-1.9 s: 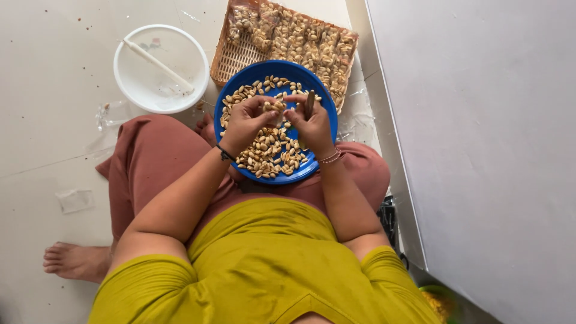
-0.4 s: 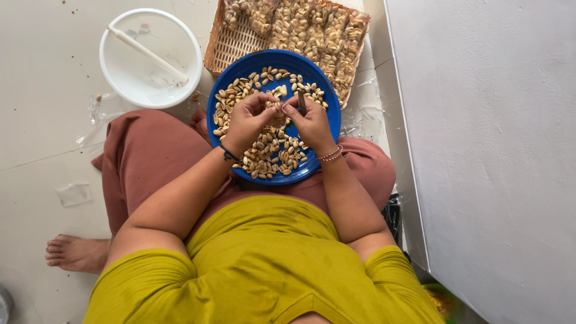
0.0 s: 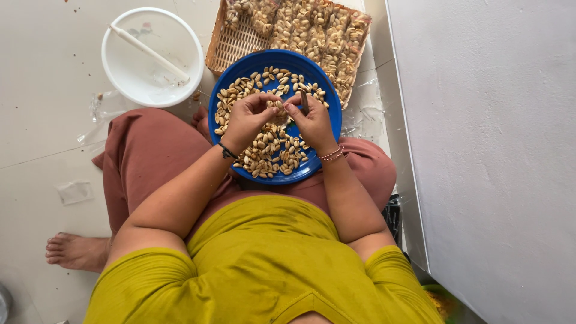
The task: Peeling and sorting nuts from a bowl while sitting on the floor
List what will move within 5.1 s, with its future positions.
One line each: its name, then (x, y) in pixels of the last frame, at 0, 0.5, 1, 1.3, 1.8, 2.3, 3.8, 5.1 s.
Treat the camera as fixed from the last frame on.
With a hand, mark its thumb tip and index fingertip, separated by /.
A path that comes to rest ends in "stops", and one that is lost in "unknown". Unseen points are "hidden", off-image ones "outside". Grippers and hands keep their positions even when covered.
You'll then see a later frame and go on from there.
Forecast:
small clear packet filled with nuts: (279, 114) (277, 118) (278, 118) (255, 75) (255, 44) (261, 30) (261, 30) (262, 35)
metal spoon: (305, 106) (303, 108) (302, 111) (323, 105) (323, 102) (319, 104) (314, 106) (318, 115)
left hand: (283, 111)/(282, 97) (277, 106)/(279, 103) (283, 111)/(282, 103) (257, 73)/(257, 72) (258, 39)/(258, 39) (260, 39)/(260, 27) (260, 43)/(251, 19) (188, 87)/(178, 82)
right hand: (287, 102)/(284, 104) (280, 107)/(281, 102) (284, 106)/(282, 107) (305, 93)/(299, 91) (305, 95)/(299, 96) (300, 99)/(295, 101) (292, 103)/(288, 104) (315, 92)/(299, 99)

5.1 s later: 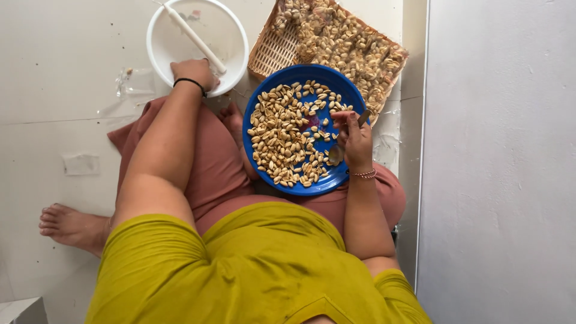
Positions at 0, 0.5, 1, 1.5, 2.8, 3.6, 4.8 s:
small clear plastic bag: hidden hidden hidden hidden hidden (197, 68) (315, 125)
left hand: (217, 79)/(206, 71) (189, 66)/(191, 68) (202, 67)/(207, 70) (204, 73)/(206, 75) (205, 67)/(207, 60) (206, 57)/(183, 59) (317, 109)/(317, 108)
right hand: (352, 113)/(333, 115) (348, 115)/(331, 118) (339, 117)/(327, 119) (336, 117)/(326, 120) (329, 118)/(321, 120) (329, 120)/(320, 121) (321, 127)/(315, 132)

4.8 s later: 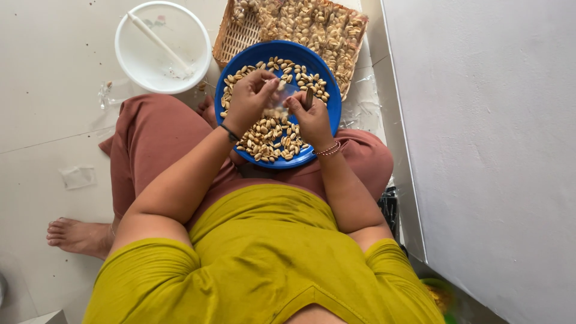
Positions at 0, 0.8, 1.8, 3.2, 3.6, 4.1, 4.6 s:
metal spoon: (308, 102) (301, 118) hidden hidden hidden (321, 84) (292, 95)
small clear plastic bag: (280, 95) (269, 92) (279, 98) (279, 104) (271, 105) (240, 90) (235, 87)
left hand: (277, 80)/(278, 80) (261, 92)/(260, 93) (279, 100)/(275, 99) (277, 114)/(283, 101) (277, 112)/(271, 101) (256, 96)/(240, 82) (249, 92)/(235, 79)
right hand: (285, 97)/(282, 104) (274, 109)/(272, 102) (281, 108)/(284, 110) (276, 113)/(276, 109) (274, 113)/(271, 104) (327, 71)/(315, 78) (291, 85)/(280, 94)

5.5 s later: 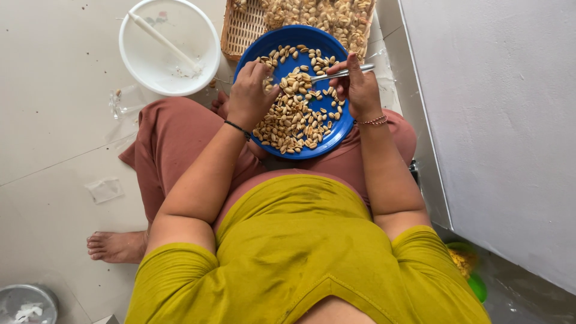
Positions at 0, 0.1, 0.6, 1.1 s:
metal spoon: (328, 76) (326, 75) (301, 85) (298, 89)
small clear plastic bag: (268, 81) (271, 81) (277, 90) (278, 89)
left hand: (277, 86)/(268, 75) (276, 88)/(270, 75) (287, 93)/(279, 83) (295, 90)/(278, 84)
right hand: (352, 55)/(329, 72) (349, 54)/(327, 72) (291, 72)/(288, 85) (293, 91)/(297, 89)

